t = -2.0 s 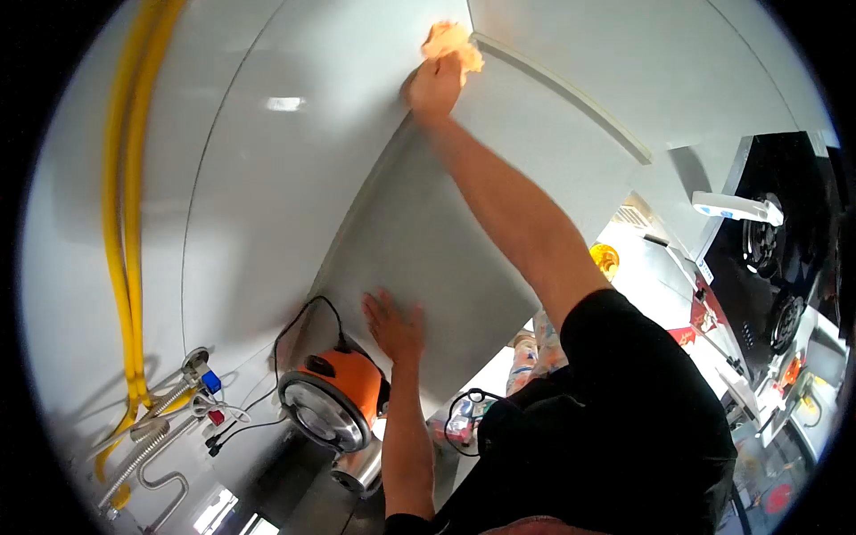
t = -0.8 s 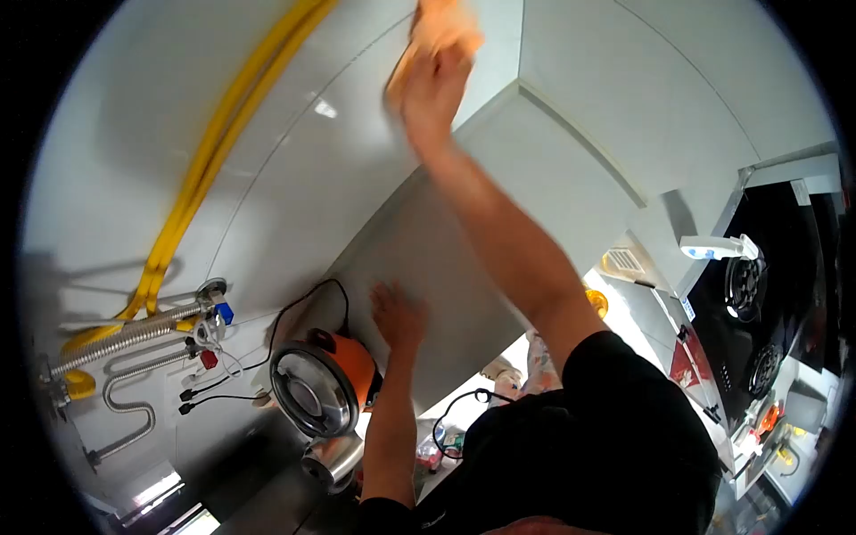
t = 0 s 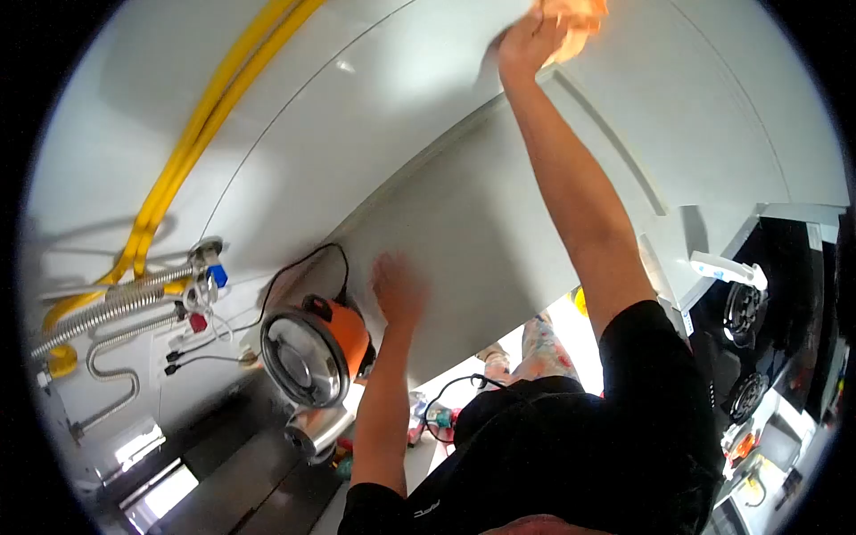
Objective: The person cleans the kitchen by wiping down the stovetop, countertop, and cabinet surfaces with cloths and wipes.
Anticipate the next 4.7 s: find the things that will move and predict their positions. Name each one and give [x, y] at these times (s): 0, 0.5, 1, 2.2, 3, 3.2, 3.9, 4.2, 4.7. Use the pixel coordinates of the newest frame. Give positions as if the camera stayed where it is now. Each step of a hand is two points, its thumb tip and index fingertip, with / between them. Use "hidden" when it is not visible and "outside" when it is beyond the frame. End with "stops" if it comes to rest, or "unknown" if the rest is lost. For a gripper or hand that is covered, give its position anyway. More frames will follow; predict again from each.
orange cleaning cloth: [572, 24] [388, 184] [431, 244] [536, 111] [490, 280] [423, 343] [604, 237] [614, 268] [624, 280]
left hand: [431, 278]/[398, 254] [436, 296]/[416, 281] [446, 365]/[430, 349] [477, 332]/[468, 323] [438, 406]/[431, 394] [432, 413]/[425, 401] [493, 391]/[488, 380] [545, 351]/[542, 337] [594, 272]/[607, 252]
right hand: [534, 10]/[539, 12] [373, 197]/[379, 188] [458, 258]/[446, 227] [542, 118]/[552, 96] [502, 303]/[502, 274] [434, 361]/[431, 333] [626, 238]/[619, 222] [630, 270]/[622, 258] [656, 331]/[667, 279]

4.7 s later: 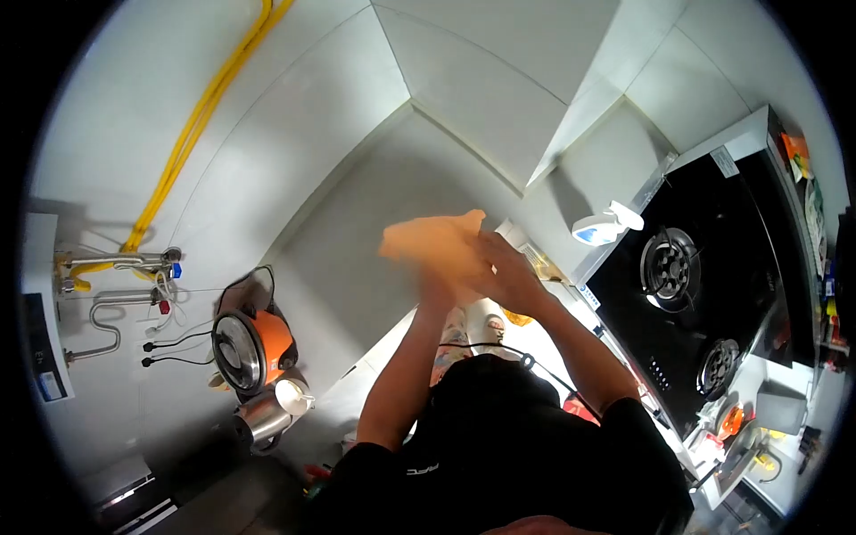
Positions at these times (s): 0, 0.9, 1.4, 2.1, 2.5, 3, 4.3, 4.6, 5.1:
orange cleaning cloth: [439, 246] [457, 121] [431, 94] [408, 89] [418, 112] [520, 137] hidden [397, 68] [479, 167]
left hand: [419, 248]/[439, 232] [486, 125]/[481, 118] [446, 95]/[454, 101] [428, 81]/[434, 80] [433, 104]/[437, 106] [556, 152]/[550, 137] unknown
right hand: [467, 280]/[469, 233] [590, 10]/outside [598, 13]/outside [622, 29]/outside [598, 22]/outside [624, 26]/outside unknown

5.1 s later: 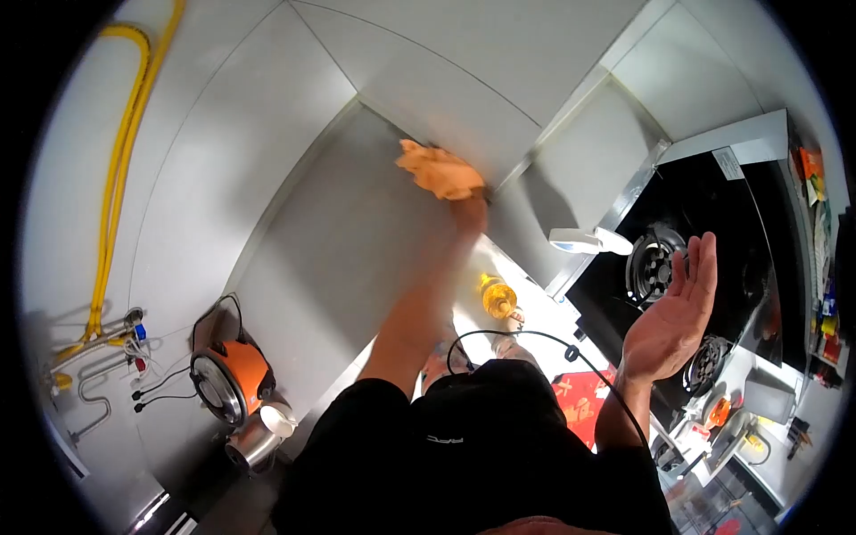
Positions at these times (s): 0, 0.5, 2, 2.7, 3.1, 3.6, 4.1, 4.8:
orange cleaning cloth: [440, 170] [501, 219] [654, 362] [632, 47] [551, 125] [634, 72] [616, 81] [571, 144]
white spray bottle: [588, 241] [588, 241] [591, 244] [358, 255] [360, 261] [358, 266] [365, 263] [365, 263]
left hand: [476, 179]/[464, 167] [517, 240]/[509, 221] [605, 263]/[595, 246] [371, 260]/[338, 243] [368, 261]/[337, 245] [371, 272]/[347, 259] [455, 260]/[443, 241] [453, 246]/[441, 215]
right hand: [695, 339]/[714, 249] [631, 342]/[627, 296] [686, 386]/[680, 349] [546, 53]/[577, 25] [530, 109]/[556, 101] [571, 54]/[566, 43] [559, 77]/[564, 57] [552, 90]/[555, 76]

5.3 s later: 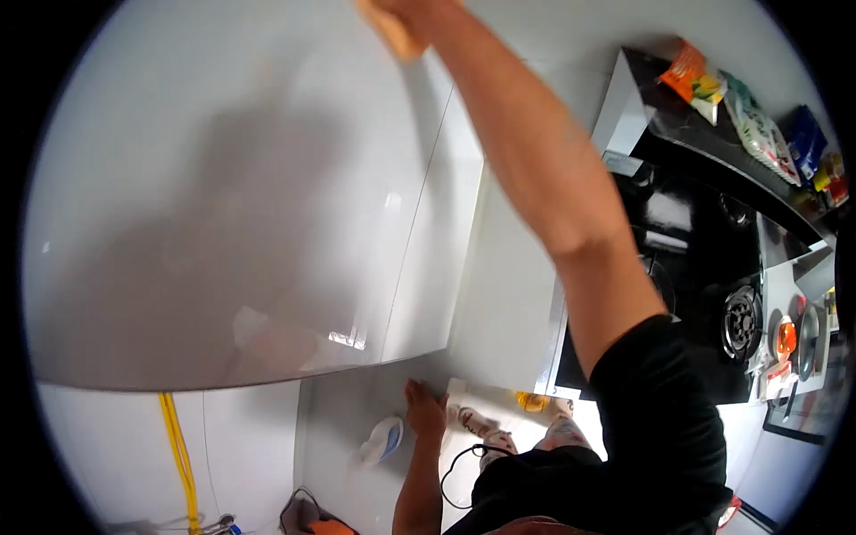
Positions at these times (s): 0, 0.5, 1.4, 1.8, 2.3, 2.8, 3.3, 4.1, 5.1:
orange cleaning cloth: [392, 27] [489, 175] [473, 262] [497, 194] [499, 210] [506, 208] [556, 221] [552, 310] [500, 250]
right hand: outside [477, 149]/[474, 144] [469, 251]/[467, 248] [505, 160]/[496, 163] [484, 211]/[484, 197] [488, 209]/[494, 196] [538, 209]/[554, 198] [531, 304]/[548, 294] [481, 249]/[481, 240]

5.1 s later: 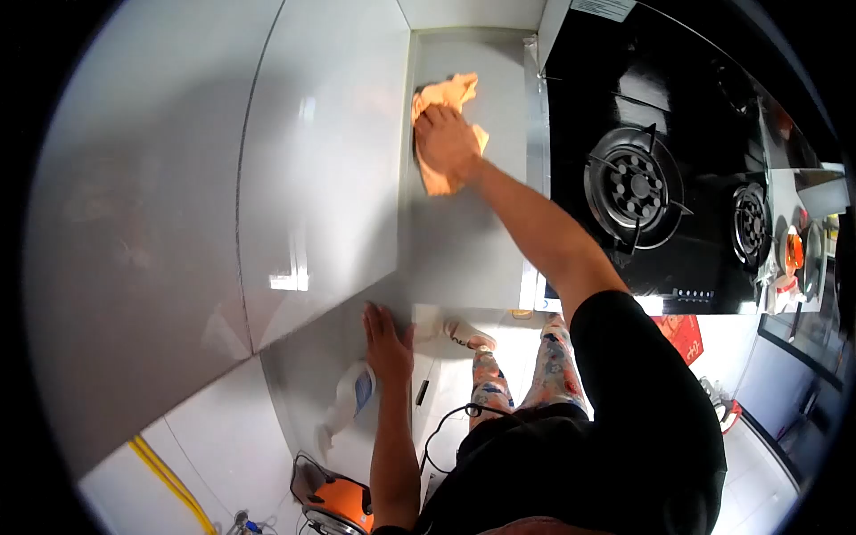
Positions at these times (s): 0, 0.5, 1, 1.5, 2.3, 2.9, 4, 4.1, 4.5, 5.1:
orange cleaning cloth: [447, 131] [442, 254] [519, 270] [470, 273] [376, 301] [279, 291] [375, 353] [376, 395] [391, 481] [429, 327]
white spray bottle: [346, 404] [346, 404] [346, 404] [346, 404] [342, 407] [347, 414] [432, 534] [432, 533] outside [412, 526]
left hand: [411, 326]/[381, 307] [413, 347]/[388, 332] [424, 423]/[418, 414] [397, 437]/[391, 429] [354, 416]/[327, 419] [363, 413]/[332, 406] [439, 531]/[424, 530] [435, 532]/[428, 530] outside [421, 526]/[395, 524]
right hand: [420, 134]/[420, 122] [426, 297]/[427, 278] [516, 304]/[504, 289] [472, 304]/[457, 291] [377, 329]/[364, 307] [274, 313]/[271, 299] [373, 373]/[364, 361] [385, 418]/[376, 407] [412, 495]/[400, 488] [451, 310]/[436, 299]

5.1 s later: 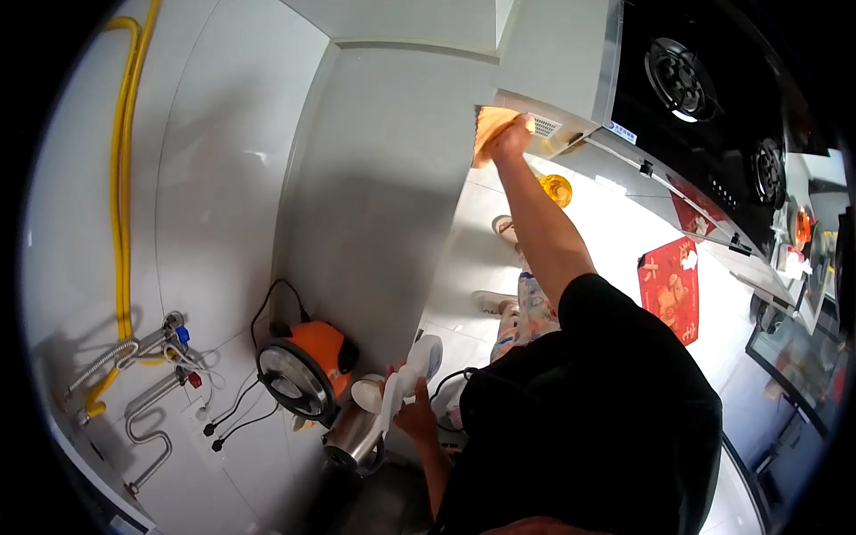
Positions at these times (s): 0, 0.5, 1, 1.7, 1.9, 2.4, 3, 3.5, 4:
orange cleaning cloth: [496, 131] [500, 109] [474, 176] [427, 362] [447, 324] [654, 254] [666, 196] [538, 139] [435, 123]
white spray bottle: [411, 377] [407, 360] [408, 394] [403, 442] [400, 412] [462, 297] [459, 212] [363, 232] [356, 262]
left hand: [423, 381]/[386, 374] [417, 357]/[398, 348] [414, 398]/[397, 387] [413, 449]/[379, 449] [416, 427]/[373, 425] [498, 310]/[472, 300] [498, 224]/[467, 215] [376, 231]/[357, 236] [369, 253]/[346, 247]
right hand: [526, 114]/[511, 107] [479, 79]/[482, 97] [452, 182]/[460, 199] [415, 356]/[415, 356] [464, 314]/[448, 312] [672, 220]/[640, 222] [679, 189]/[649, 170] [560, 118]/[533, 116] [436, 97]/[418, 101]

